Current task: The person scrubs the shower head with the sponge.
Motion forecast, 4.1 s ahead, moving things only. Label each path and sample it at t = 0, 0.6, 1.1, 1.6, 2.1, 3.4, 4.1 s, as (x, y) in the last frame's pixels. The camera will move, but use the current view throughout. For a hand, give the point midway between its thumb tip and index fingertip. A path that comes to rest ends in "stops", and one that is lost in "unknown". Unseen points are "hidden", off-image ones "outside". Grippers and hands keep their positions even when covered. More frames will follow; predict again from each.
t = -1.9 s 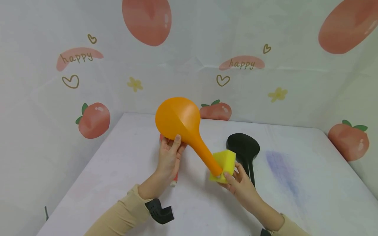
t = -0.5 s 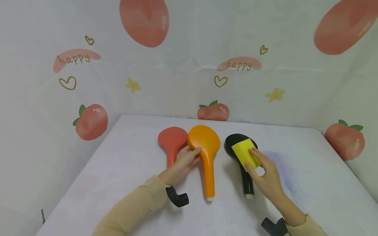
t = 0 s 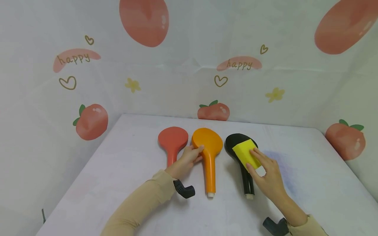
black shower head: (244, 170) (244, 170) (244, 170) (244, 170) (244, 170) (243, 149) (219, 145)
yellow sponge: (247, 154) (247, 154) (249, 155) (255, 153) (269, 152) (273, 151) (255, 137)
left hand: (200, 146) (199, 146) (198, 143) (217, 147) (238, 166) (244, 169) (220, 172)
right hand: (249, 160) (248, 160) (250, 160) (257, 157) (271, 155) (274, 154) (257, 144)

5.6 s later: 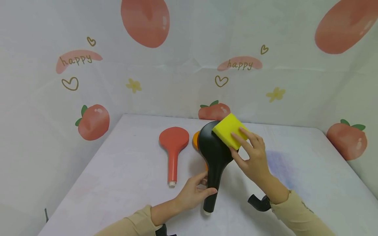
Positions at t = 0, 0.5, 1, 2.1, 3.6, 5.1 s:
black shower head: (216, 154) (215, 167) (217, 157) (218, 157) (210, 150) (208, 150)
yellow sponge: (230, 131) (212, 146) (221, 132) (227, 131) (234, 135) (231, 141)
right hand: (230, 143) (214, 159) (221, 143) (227, 142) (235, 147) (232, 154)

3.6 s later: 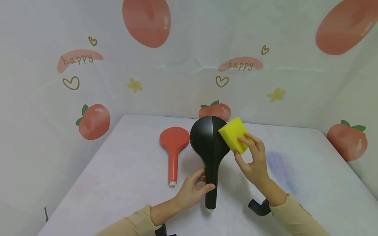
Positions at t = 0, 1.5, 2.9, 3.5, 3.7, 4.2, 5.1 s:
yellow sponge: (235, 135) (231, 141) (229, 148) (240, 136) (240, 138) stops
right hand: (236, 147) (233, 154) (232, 162) (243, 147) stops

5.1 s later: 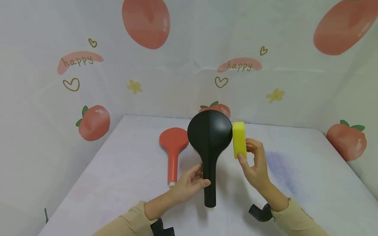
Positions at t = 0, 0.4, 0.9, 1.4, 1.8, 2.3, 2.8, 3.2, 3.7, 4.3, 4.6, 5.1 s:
black shower head: (210, 144) (214, 145) (212, 141) (217, 142) (218, 144) (222, 148) (222, 151) (222, 152) (219, 155) (220, 155) (214, 165) (230, 141)
yellow sponge: (239, 140) (246, 129) (246, 131) (252, 125) (252, 126) (252, 126) (250, 126) (245, 127) (238, 130) (238, 129) (220, 142) (210, 151)
left hand: (211, 176) (212, 178) (207, 170) (204, 171) (202, 170) (203, 173) (204, 173) (203, 174) (204, 175) (205, 176) stops
right hand: (241, 149) (250, 136) (250, 138) (259, 131) (261, 130) (260, 132) (257, 132) (251, 136) (239, 142) (237, 141) (218, 156) (209, 165)

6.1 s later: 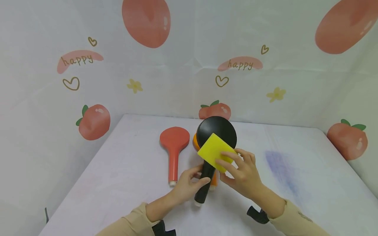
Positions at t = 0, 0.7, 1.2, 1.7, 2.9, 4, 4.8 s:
black shower head: (217, 130) (207, 144) (212, 148) (211, 155) (214, 164) stops
yellow sponge: (216, 152) (235, 148) (232, 146) (228, 147) (221, 144) (213, 146) (216, 144)
left hand: (208, 172) (206, 168) (212, 176) (215, 178) (214, 176) (212, 181) (213, 182)
right hand: (218, 167) (238, 160) (231, 159) (227, 159) (223, 157) (213, 158) (216, 155)

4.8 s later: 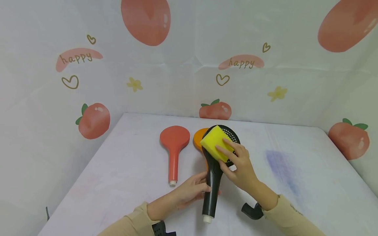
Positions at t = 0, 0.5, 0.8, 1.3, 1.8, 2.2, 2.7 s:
yellow sponge: (217, 144) (226, 136) (224, 139) (218, 144) (228, 138) (221, 145) (222, 145)
right hand: (217, 155) (224, 146) (222, 149) (218, 156) (227, 148) (221, 157) (223, 158)

